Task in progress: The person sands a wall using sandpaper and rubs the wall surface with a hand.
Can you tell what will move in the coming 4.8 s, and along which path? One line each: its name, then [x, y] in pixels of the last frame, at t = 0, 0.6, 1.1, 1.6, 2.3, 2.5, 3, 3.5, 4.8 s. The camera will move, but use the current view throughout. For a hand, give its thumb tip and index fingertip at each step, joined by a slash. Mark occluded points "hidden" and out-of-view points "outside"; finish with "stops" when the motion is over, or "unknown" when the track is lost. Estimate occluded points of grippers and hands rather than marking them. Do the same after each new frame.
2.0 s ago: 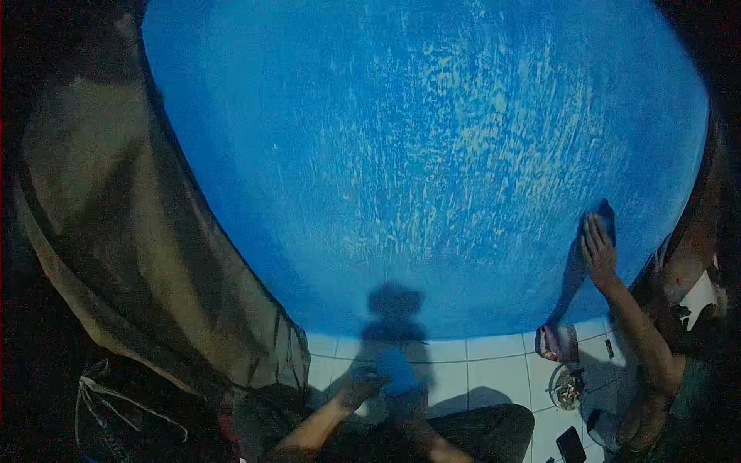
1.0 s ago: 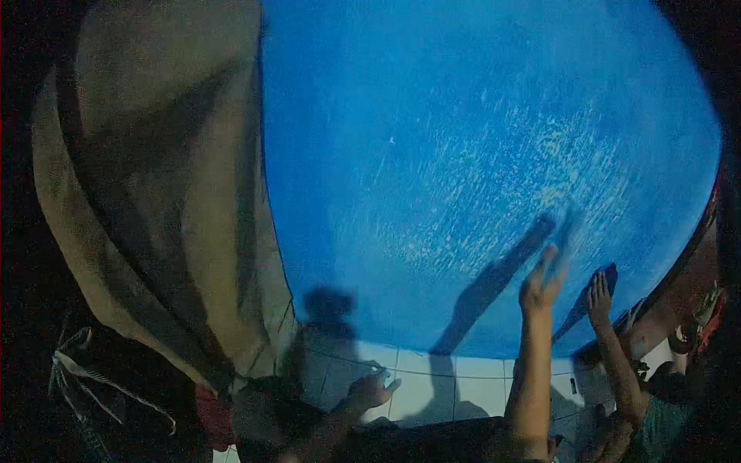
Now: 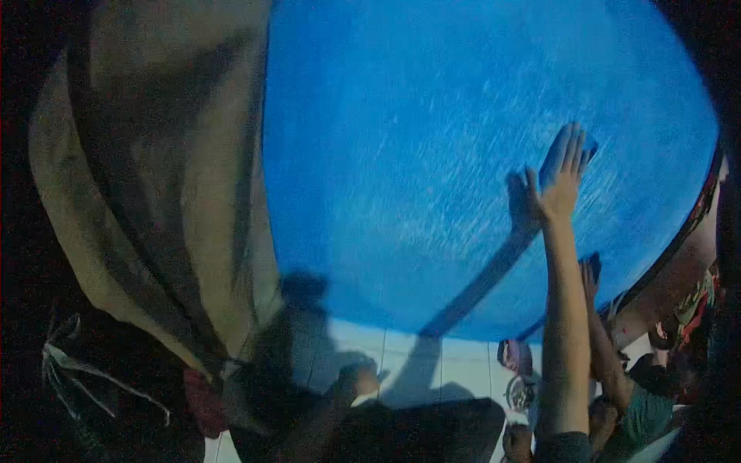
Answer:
folded blue-dusted sandpaper: [572, 152] [567, 157] [541, 174] [567, 157] [542, 168] [542, 166] [551, 145] [590, 168] [570, 174]
right hand: [517, 168]/[565, 129] [521, 167]/[565, 136] [484, 158]/[547, 149] [511, 188]/[543, 143] [491, 193]/[539, 150] [489, 189]/[533, 145] [498, 158]/[540, 118] [560, 166]/[590, 144] [541, 171]/[569, 154]

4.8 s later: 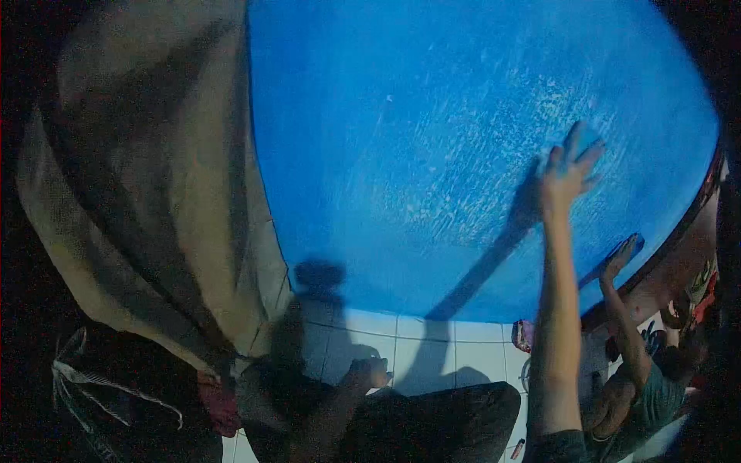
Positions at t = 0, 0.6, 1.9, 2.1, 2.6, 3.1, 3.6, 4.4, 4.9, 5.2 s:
folded blue-dusted sandpaper: [582, 148] [545, 119] [450, 235] [566, 67] [454, 232] [443, 236] [481, 150] [416, 269] [424, 263] [450, 222]
right hand: [551, 145]/[580, 125] [505, 133]/[529, 95] [453, 267]/[442, 218] [536, 80]/[564, 43] [415, 245]/[452, 210] [406, 246]/[442, 215] [437, 164]/[482, 130] [395, 284]/[419, 253] [399, 268]/[429, 238] [414, 237]/[450, 208]

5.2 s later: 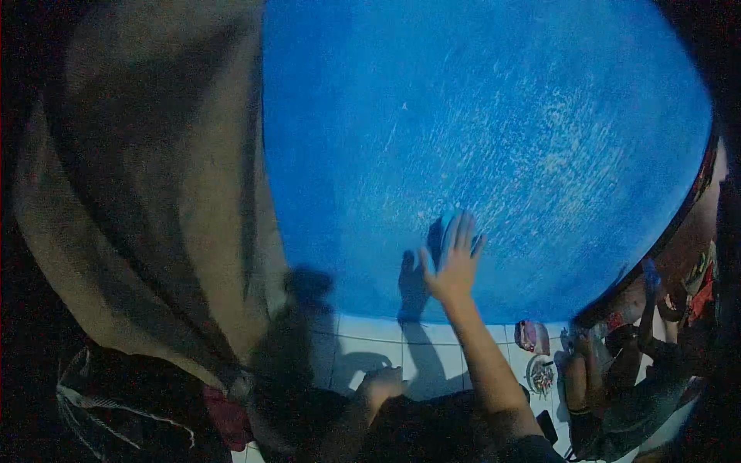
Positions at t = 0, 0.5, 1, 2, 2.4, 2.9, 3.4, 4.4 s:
folded blue-dusted sandpaper: [459, 234] [422, 293] [436, 298] [434, 257] [505, 258] [442, 257] [443, 226] [466, 182]
right hand: [421, 251]/[457, 219] [404, 301]/[423, 273] [416, 304]/[436, 282] [417, 247]/[458, 244] [503, 248]/[517, 262] [408, 265]/[444, 241] [405, 243]/[443, 213] [424, 209]/[463, 173]

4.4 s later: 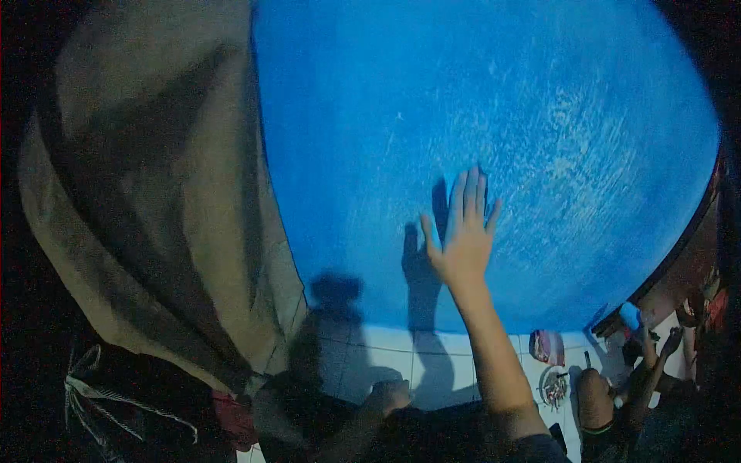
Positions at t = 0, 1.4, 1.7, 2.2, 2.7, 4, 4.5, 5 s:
folded blue-dusted sandpaper: [467, 193] [435, 258] [452, 197] [506, 207] [524, 217] [454, 349] [444, 353] [408, 348]
left hand: [414, 395]/[402, 389] [414, 392]/[403, 387] [415, 394]/[403, 388] [414, 391]/[402, 385] [411, 393]/[399, 385] [426, 368]/[419, 357] [423, 355]/[420, 348] [398, 342]/[391, 342]
right hand: [424, 223]/[463, 184] [397, 276]/[433, 236] [411, 231]/[448, 189] [464, 220]/[506, 190] [486, 229]/[525, 202] [478, 340]/[458, 334] [468, 343]/[445, 336] [421, 372]/[431, 351]

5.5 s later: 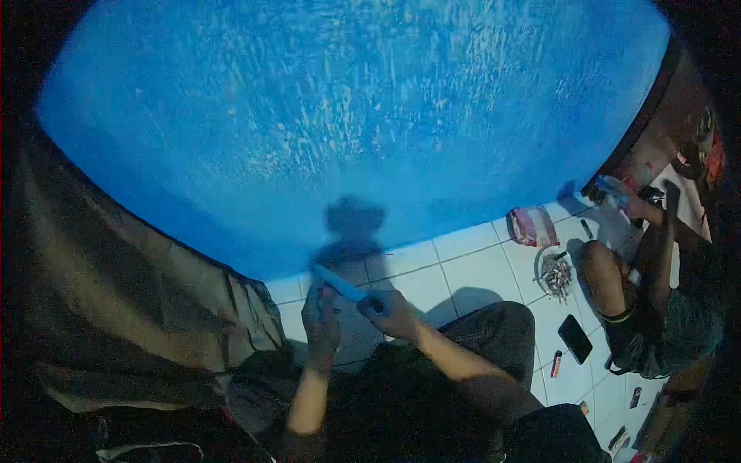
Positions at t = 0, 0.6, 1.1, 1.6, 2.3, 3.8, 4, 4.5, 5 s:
folded blue-dusted sandpaper: [344, 286] [331, 295] [321, 291] [335, 296] [365, 305] hidden [399, 222] [416, 211] [404, 217]
left hand: [330, 296]/[323, 283] [353, 299]/[336, 284] [325, 296]/[334, 297] [303, 291]/[335, 284] [350, 299]/[372, 300] [373, 321]/[364, 308] [372, 322]/[365, 309] [374, 321]/[364, 310] [371, 326]/[360, 313]
right hand: [361, 308]/[365, 305] [365, 329]/[370, 321] [354, 328]/[361, 314] [351, 349]/[347, 291] [348, 331]/[357, 285] unknown

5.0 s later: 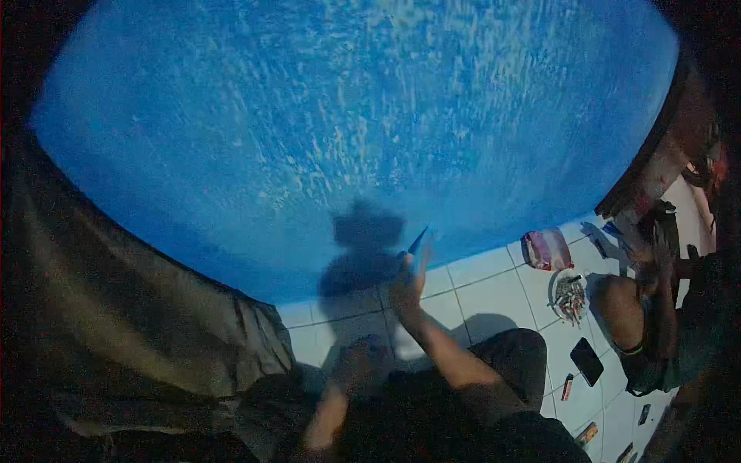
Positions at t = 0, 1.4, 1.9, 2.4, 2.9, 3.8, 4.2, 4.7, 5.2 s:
folded blue-dusted sandpaper: [419, 248] [433, 243] [439, 241] [433, 247] [438, 245] [436, 240] [452, 239] [497, 229] [472, 226]
right hand: [409, 254]/[430, 235] [415, 246]/[441, 237] [419, 246]/[445, 235] [419, 248]/[446, 237] [423, 246]/[453, 235] [422, 244]/[452, 232] [431, 240]/[456, 234] [482, 226]/[484, 223] [454, 228]/[474, 223]

